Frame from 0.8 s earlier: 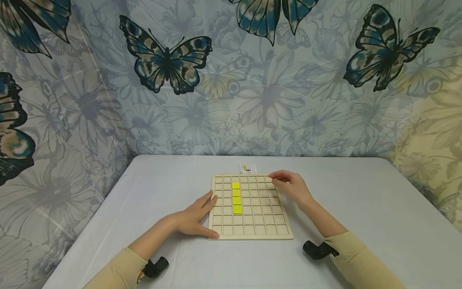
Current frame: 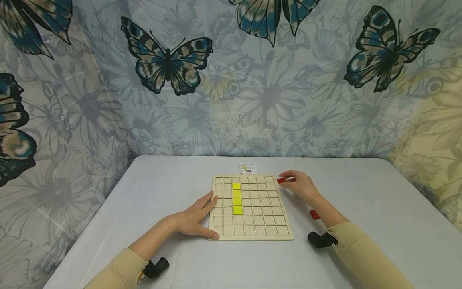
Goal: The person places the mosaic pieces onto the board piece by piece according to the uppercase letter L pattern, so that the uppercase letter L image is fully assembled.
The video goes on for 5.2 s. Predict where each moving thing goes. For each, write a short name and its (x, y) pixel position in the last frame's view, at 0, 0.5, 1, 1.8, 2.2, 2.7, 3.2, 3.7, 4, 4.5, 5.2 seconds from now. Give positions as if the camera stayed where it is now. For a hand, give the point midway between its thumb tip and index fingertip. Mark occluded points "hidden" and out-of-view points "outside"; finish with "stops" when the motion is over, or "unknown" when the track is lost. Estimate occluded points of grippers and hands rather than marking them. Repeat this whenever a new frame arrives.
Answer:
red square tile: (282, 181) (282, 181) (282, 181) (283, 183) (283, 184) (281, 184) (272, 188) (262, 195) (256, 200) (250, 207) (248, 210)
right hand: (287, 180) (288, 181) (288, 183) (290, 183) (290, 183) (287, 184) (278, 188) (268, 197) (263, 202) (256, 209) (254, 211)

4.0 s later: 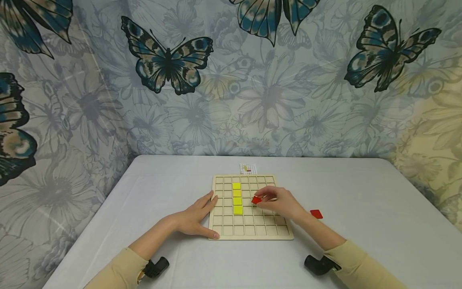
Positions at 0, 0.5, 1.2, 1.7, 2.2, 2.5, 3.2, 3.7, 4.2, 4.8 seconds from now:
red square tile: (256, 200) (250, 207) stops
right hand: (263, 202) (256, 209) (254, 211) (254, 211) (254, 211) (256, 211) (270, 205) (290, 204) (310, 207) (318, 214)

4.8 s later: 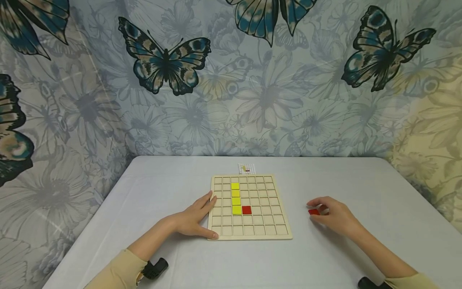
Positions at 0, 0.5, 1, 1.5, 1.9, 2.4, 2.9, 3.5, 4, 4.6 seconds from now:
red square tile: (314, 213) (309, 213) (309, 213) (309, 213) (307, 213) (298, 211) (281, 211) (264, 210) (258, 209) hidden
right hand: (316, 213) (314, 213) (314, 215) (315, 215) (314, 214) (303, 212) (287, 211) (271, 211) (265, 210) unknown

